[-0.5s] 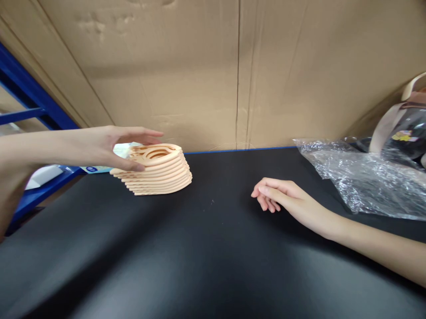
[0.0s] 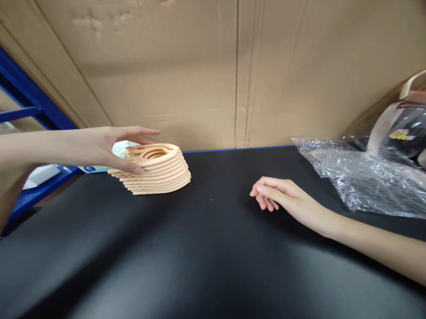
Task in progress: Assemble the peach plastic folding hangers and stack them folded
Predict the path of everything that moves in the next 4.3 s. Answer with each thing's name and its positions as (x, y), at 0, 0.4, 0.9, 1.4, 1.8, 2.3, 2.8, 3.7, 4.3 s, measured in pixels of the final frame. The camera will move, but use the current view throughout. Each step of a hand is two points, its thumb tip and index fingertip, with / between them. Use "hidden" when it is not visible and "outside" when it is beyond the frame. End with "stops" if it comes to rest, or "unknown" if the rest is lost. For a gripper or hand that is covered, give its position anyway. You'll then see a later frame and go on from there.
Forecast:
clear plastic bag: (377, 183) (377, 183) (377, 183) (377, 183) (377, 183) (377, 183) (377, 183) (383, 183) (301, 216)
left hand: (151, 166)/(154, 134) (155, 166)/(155, 135) (152, 166)/(155, 134) (216, 175)/(213, 143) (241, 223)/(239, 196) (241, 225)/(240, 197) (240, 225)/(239, 196) (236, 223)/(237, 197) (227, 212)/(236, 191)
right hand: (255, 187)/(254, 200) (255, 187)/(254, 201) (255, 187)/(254, 200) (264, 175)/(263, 189) (260, 186)/(257, 188) (254, 203)/(243, 187) (254, 205)/(245, 188) (366, 212)/(355, 194) outside/(299, 288)

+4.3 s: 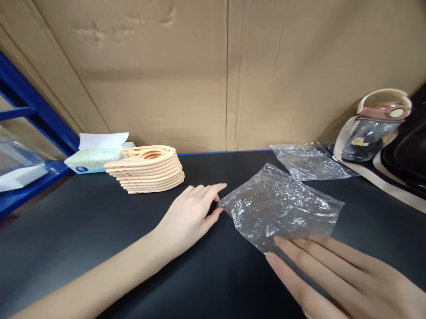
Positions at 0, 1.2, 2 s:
clear plastic bag: (281, 209) (274, 215) (271, 207)
left hand: (218, 206)/(226, 188) (199, 188)/(208, 189) (228, 221)/(239, 204)
right hand: (317, 282)/(271, 257) (276, 282)/(265, 268) (277, 245)/(269, 250)

